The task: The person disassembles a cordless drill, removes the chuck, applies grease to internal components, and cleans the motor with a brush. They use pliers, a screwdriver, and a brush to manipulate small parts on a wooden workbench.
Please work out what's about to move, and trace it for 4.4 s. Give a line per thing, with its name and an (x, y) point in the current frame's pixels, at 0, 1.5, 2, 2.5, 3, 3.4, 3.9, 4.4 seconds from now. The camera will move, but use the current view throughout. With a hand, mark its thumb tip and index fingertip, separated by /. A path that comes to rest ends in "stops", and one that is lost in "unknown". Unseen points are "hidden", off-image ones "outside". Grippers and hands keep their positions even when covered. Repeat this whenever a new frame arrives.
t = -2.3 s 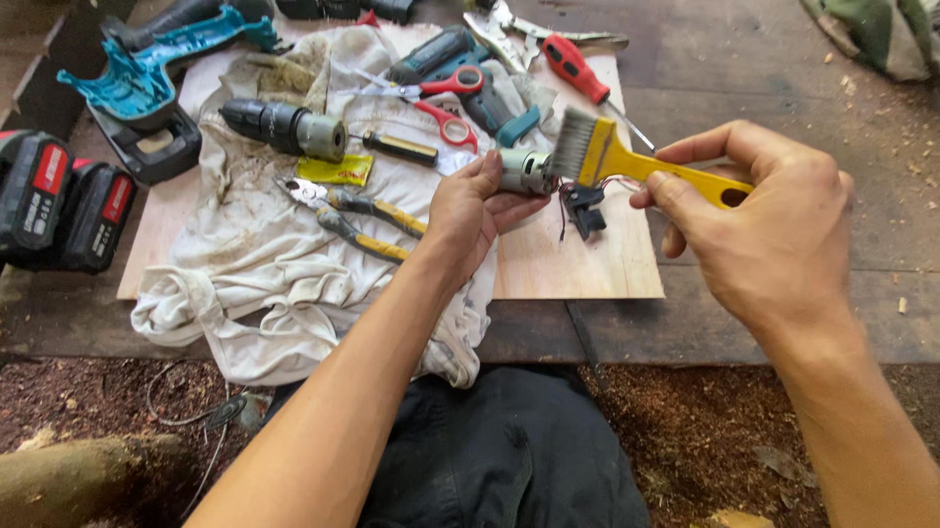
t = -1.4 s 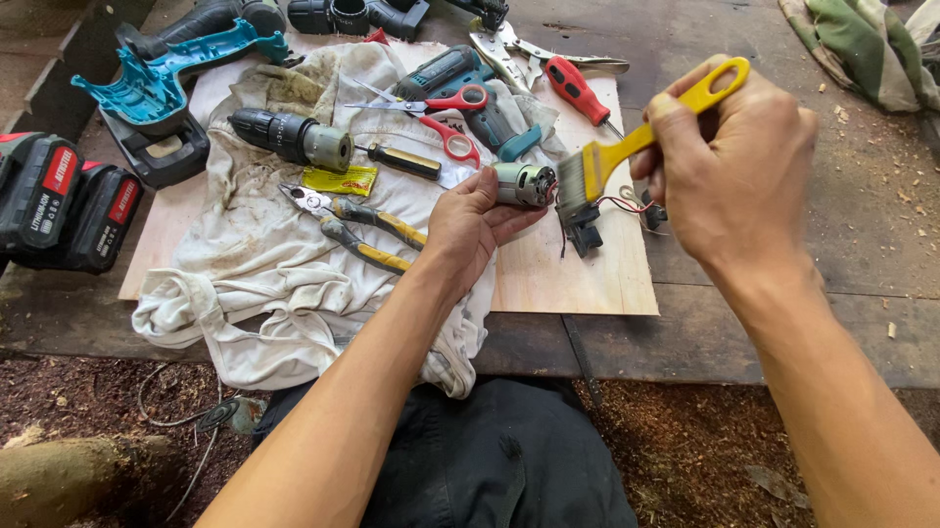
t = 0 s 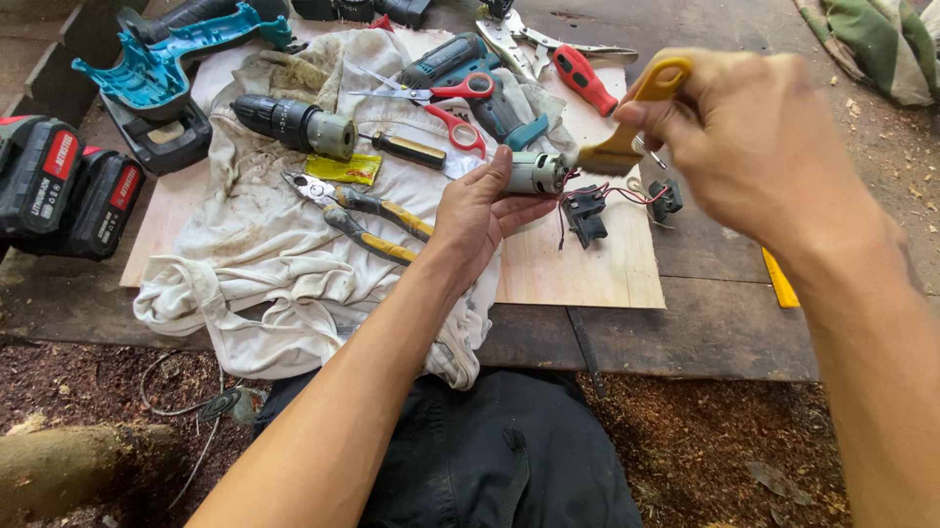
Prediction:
small silver drill motor with wires: (535, 173) (531, 167) (518, 161) (518, 157) (518, 150) (510, 150) stops
yellow-handled brush: (629, 125) (629, 156) (599, 149) (638, 159) (648, 154) (608, 169) stops
left hand: (500, 148)/(532, 165) (494, 148)/(525, 163) (490, 142)/(519, 145) (483, 134)/(517, 150) (481, 127)/(515, 149) stops
right hand: (636, 100)/(640, 91) (657, 115)/(637, 144) (633, 98)/(622, 101) (670, 111)/(650, 133) (691, 110)/(659, 137) (626, 159)/(610, 150) (635, 150)/(627, 139) (639, 163)/(623, 158)

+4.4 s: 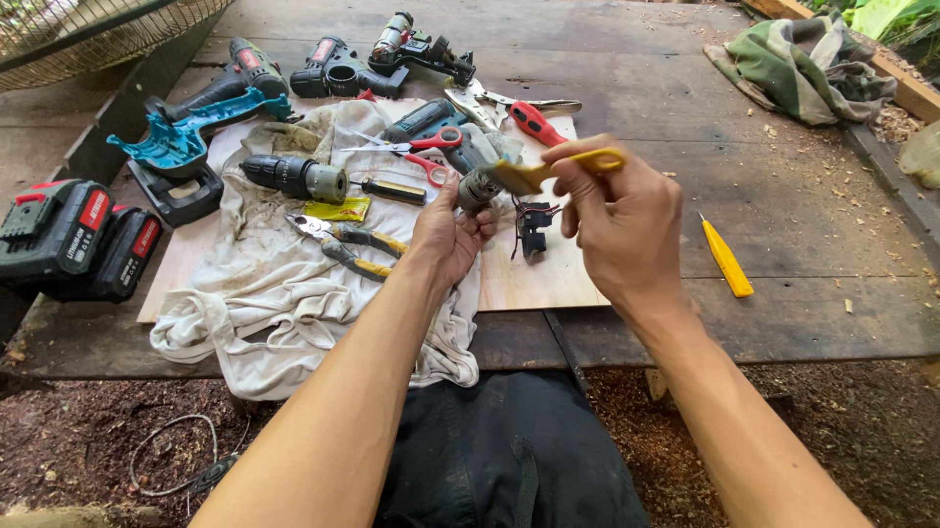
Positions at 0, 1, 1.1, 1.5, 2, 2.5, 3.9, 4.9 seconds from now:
small silver drill motor with wires: (477, 188) (480, 182) (482, 183) (485, 182) (486, 181) (486, 181) (491, 185) (469, 223)
yellow-handled brush: (543, 172) (561, 170) (554, 176) (550, 174) (563, 180) (548, 206) (600, 160) hidden
left hand: (448, 171)/(481, 190) (450, 169)/(484, 188) (451, 167)/(484, 187) (453, 167)/(485, 191) (454, 165)/(484, 188) (453, 164)/(485, 186) (453, 167)/(481, 184) (444, 198)/(444, 202)
right hand: (559, 163)/(548, 162) (580, 171)/(568, 157) (565, 172)/(563, 167) (561, 161)/(556, 162) (581, 148)/(570, 164) (553, 166)/(550, 184) (622, 129)/(607, 149) (515, 218)/(507, 167)

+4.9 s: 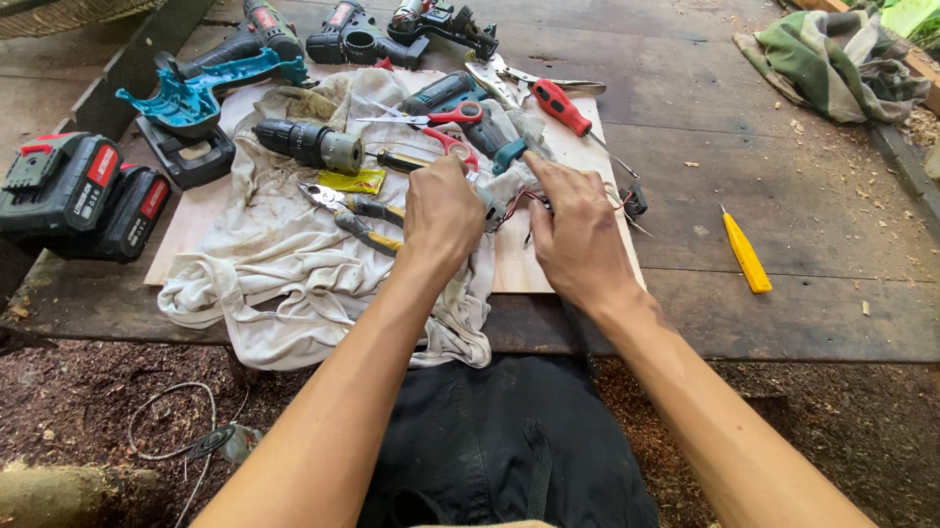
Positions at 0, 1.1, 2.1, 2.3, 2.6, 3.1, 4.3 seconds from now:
small silver drill motor with wires: (486, 210) (460, 204) stops
left hand: (461, 182)/(460, 187) (352, 280)/(356, 265) (316, 273)/(347, 252) (332, 267)/(349, 253) (339, 260)/(333, 257) (357, 276)/(347, 267) (318, 159)/(327, 101)
right hand: (536, 206)/(532, 153) (405, 301)/(395, 285) (405, 295)/(432, 277) (404, 289)/(411, 270) (403, 290)/(420, 267) (409, 286)/(398, 277) (490, 232)/(479, 171)

